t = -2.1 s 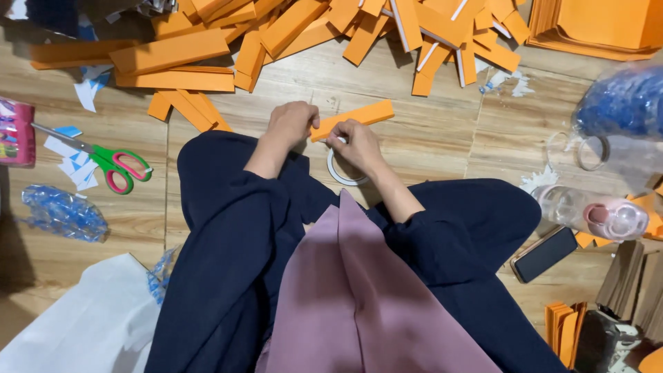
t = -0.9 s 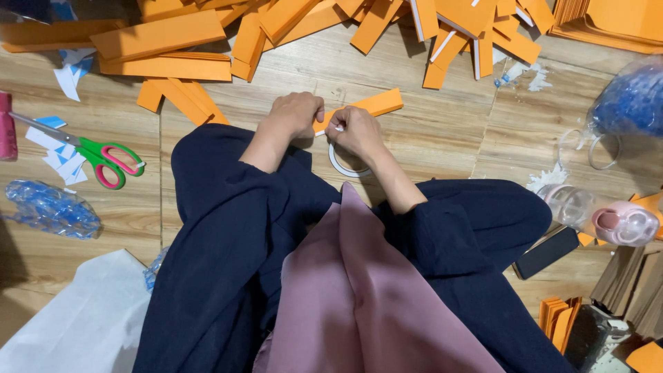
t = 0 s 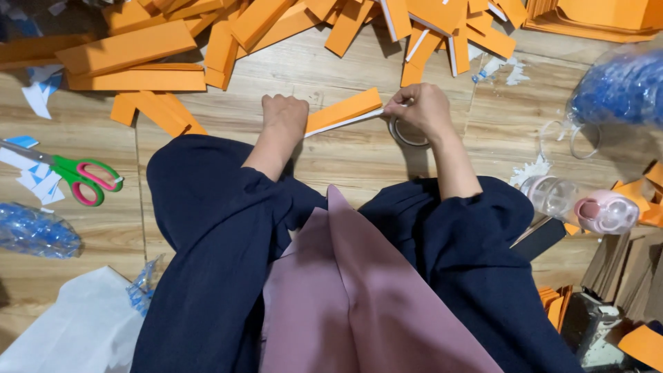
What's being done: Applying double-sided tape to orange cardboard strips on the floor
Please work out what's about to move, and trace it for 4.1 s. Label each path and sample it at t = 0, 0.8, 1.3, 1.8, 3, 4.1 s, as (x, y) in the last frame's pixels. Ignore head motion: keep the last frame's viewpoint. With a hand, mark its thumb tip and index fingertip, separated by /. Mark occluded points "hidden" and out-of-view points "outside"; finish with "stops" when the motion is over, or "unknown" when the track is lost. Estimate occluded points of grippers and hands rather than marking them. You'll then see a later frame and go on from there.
white double-sided tape roll: (411, 126) (408, 132) (405, 134) (410, 138) (374, 127) (372, 157)
orange cardboard strip: (341, 112) (341, 112) (340, 112) (321, 122) hidden hidden
orange cardboard strip: (261, 19) (261, 19) (261, 19) (261, 19) (271, 7) (258, 61)
left hand: (292, 117)/(298, 118) (292, 119)/(297, 120) (293, 118)/(297, 119) (372, 158)/(371, 113) (259, 45)/(246, 32) (244, 82)/(235, 83)
right hand: (387, 111)/(391, 106) (385, 106)/(386, 102) (384, 106)/(385, 104) (372, 115)/(379, 118) (363, 93)/(373, 64) (362, 134)/(360, 134)

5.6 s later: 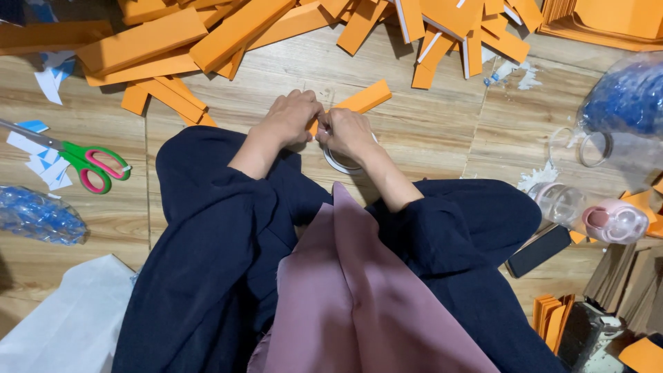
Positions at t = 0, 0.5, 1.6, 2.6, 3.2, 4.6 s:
white double-sided tape roll: (350, 152) (375, 135) (417, 119) (407, 130) (418, 137) (384, 155)
orange cardboard strip: (350, 107) (353, 105) (354, 106) (344, 105) (331, 110) hidden
orange cardboard strip: (241, 29) (241, 29) (241, 29) (241, 29) (241, 29) (349, 113)
left hand: (310, 138)/(316, 120) (314, 124)/(326, 109) (317, 116)/(324, 110) (337, 107)/(344, 88) (375, 145)/(375, 105) (323, 129)/(320, 123)
right hand: (318, 134)/(325, 136) (337, 125)/(345, 124) (392, 93)/(395, 93) (389, 96)/(393, 98) (395, 95)/(407, 80) (362, 140)/(367, 135)

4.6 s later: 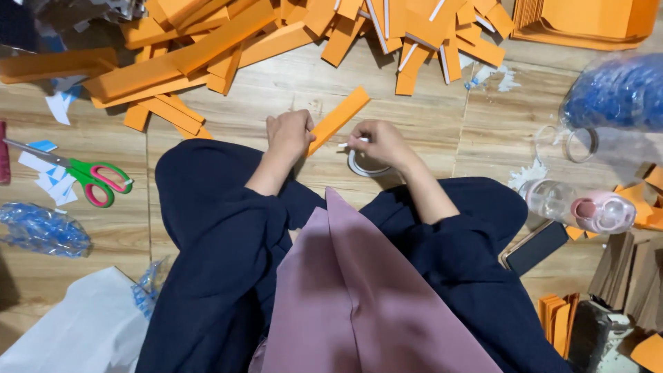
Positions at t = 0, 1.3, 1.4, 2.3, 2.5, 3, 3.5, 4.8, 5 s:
white double-sided tape roll: (370, 157) (337, 167) (338, 168) (391, 133) (401, 132) (403, 134) (402, 137) (391, 146) (408, 125)
left hand: (312, 136)/(309, 131) (300, 154)/(310, 131) (302, 158)/(311, 130) (303, 134)/(319, 123) (303, 132)/(319, 123) (300, 134)/(318, 125) (301, 135)/(319, 126) (370, 160)/(369, 117) (369, 162)/(367, 122)
right hand: (348, 144)/(353, 140) (308, 150)/(314, 150) (309, 150)/(314, 151) (361, 123)/(367, 121) (372, 119)/(378, 116) (382, 112)/(386, 110) (381, 113)/(384, 111) (372, 119)/(374, 120) (379, 98)/(378, 98)

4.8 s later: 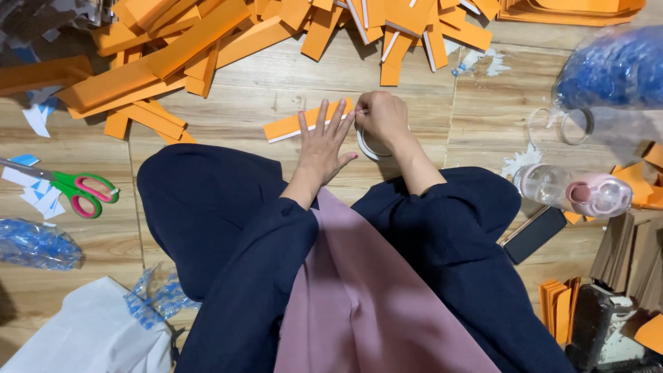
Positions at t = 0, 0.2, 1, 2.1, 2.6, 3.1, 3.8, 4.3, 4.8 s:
white double-sided tape roll: (379, 140) (394, 118) (399, 76) (364, 156) (365, 146) (349, 162) (320, 166) (319, 165) (325, 162)
orange cardboard strip: (197, 38) (197, 38) (206, 38) (204, 37) (294, 96) (324, 117) stops
left hand: (358, 156)/(354, 112) (357, 157)/(352, 116) (177, 49)/(173, 43) (158, 57)/(167, 62) (270, 117)/(268, 110) (289, 138)/(294, 132) (290, 138)/(296, 130) (281, 147)/(292, 133) (289, 136)/(302, 125)
right hand: (357, 114)/(359, 114) (363, 91)/(361, 91) (410, 7)/outside (342, 131)/(358, 121) (354, 131)/(356, 126) (326, 142)/(330, 139) (294, 146)/(298, 145) stops

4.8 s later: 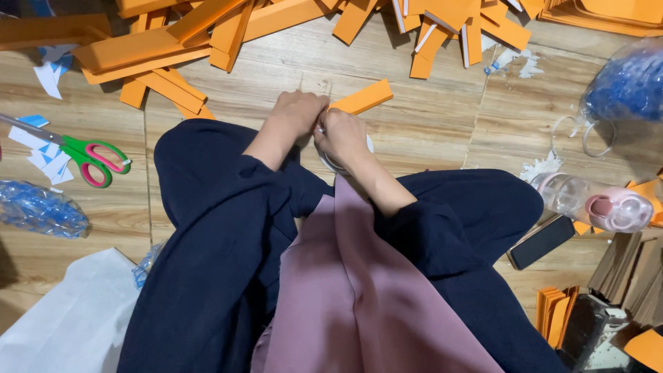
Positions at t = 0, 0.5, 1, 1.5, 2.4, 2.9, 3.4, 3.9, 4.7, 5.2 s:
white double-sided tape roll: (346, 151) (411, 123) (413, 121) (414, 126) (411, 128) (407, 130) (395, 140) (410, 154) (385, 147) (420, 85)
orange cardboard strip: (353, 103) (352, 104) (353, 104) (354, 105) (354, 104) (353, 102) (330, 104) (331, 104) (326, 108) hidden
orange cardboard strip: (208, 15) (208, 15) (208, 15) (208, 15) (208, 15) (208, 15) (208, 15) (208, 15) (242, 18) (233, 14)
left hand: (311, 121)/(324, 111) (313, 112)/(326, 105) (312, 109)/(325, 104) (309, 111)/(325, 103) (310, 111)/(324, 105) (313, 116)/(321, 104) (383, 150)/(380, 104) (371, 134)/(367, 87) (211, 14)/(207, 14) (199, 41)/(198, 36)
right hand: (316, 131)/(324, 133) (382, 104)/(386, 103) (389, 102)/(394, 99) (395, 101)/(399, 98) (396, 97)/(398, 96) (395, 97)/(398, 96) (380, 109)/(384, 109) (377, 116)/(406, 77) (355, 126)/(357, 120) (424, 28)/outside

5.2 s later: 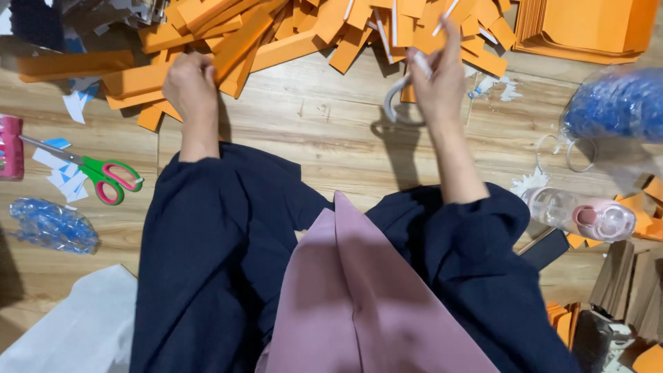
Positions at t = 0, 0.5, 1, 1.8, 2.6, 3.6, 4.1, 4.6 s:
white double-sided tape roll: (407, 102) (398, 148) (396, 149) (358, 164) (339, 169) (337, 169) (377, 151) (400, 144)
orange cardboard strip: (240, 44) (237, 44) (248, 56) (352, 121) stops
left hand: (209, 68)/(208, 64) (192, 63)/(200, 72) (235, 74)/(233, 64) (316, 135)/(321, 130) (314, 135)/(315, 134) (311, 142)/(316, 136) (308, 128)/(317, 127) (309, 124)/(316, 126)
right hand: (408, 52)/(443, 17) (394, 115)/(411, 96) (373, 129)/(388, 132) (337, 150)/(341, 147) (319, 145)/(323, 144) (318, 143)/(325, 144) (348, 140)/(353, 135) (377, 128)/(382, 126)

